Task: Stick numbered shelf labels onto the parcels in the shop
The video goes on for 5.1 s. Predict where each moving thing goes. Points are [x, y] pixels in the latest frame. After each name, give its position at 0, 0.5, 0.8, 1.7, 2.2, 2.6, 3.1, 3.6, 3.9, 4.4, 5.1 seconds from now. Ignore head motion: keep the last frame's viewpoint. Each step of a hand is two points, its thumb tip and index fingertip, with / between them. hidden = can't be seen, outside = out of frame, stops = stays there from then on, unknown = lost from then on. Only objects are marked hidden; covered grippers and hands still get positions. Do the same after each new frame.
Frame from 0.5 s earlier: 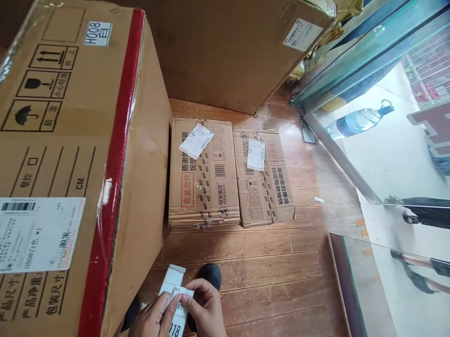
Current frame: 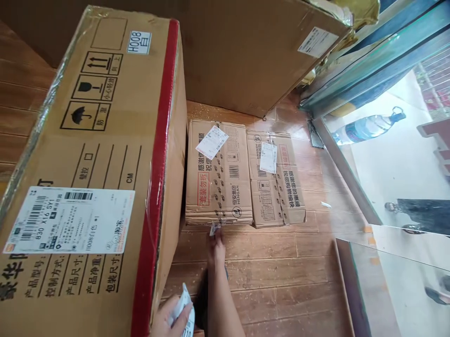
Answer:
strip of numbered white labels: [182, 310] [168, 332] outside hidden hidden hidden hidden hidden hidden hidden outside
white number label 1018: hidden [171, 326] outside hidden outside outside hidden hidden [112, 204] [81, 169] [98, 179]
right hand: [215, 230]/[215, 231] [219, 235]/[214, 242] outside unknown

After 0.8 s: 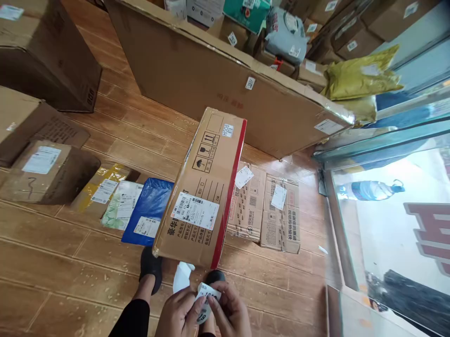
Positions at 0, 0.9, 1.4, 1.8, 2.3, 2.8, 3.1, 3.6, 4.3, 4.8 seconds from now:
strip of numbered white labels: [202, 307] [168, 306] outside outside outside outside [166, 329] [200, 322] [198, 281] [189, 281]
white number label 1018: [209, 293] [175, 280] [171, 318] [142, 329] [126, 315] [160, 288] [225, 210] [215, 193] [217, 198] [215, 198]
left hand: [200, 295]/[202, 305] [169, 283]/[169, 285] [167, 316]/[163, 335] outside [115, 321]/[129, 326] [151, 308]/[158, 313] [170, 299]/[174, 303] [193, 285]/[197, 302] [198, 273]/[197, 281] [192, 270]/[192, 282]
right hand: [210, 299]/[207, 290] [183, 276]/[180, 275] [172, 323]/[176, 318] outside/[148, 330] [120, 320]/[136, 314] [170, 285]/[173, 283] [231, 203]/[226, 204] [210, 191]/[207, 192] [212, 191]/[215, 193] [216, 190]/[211, 195]

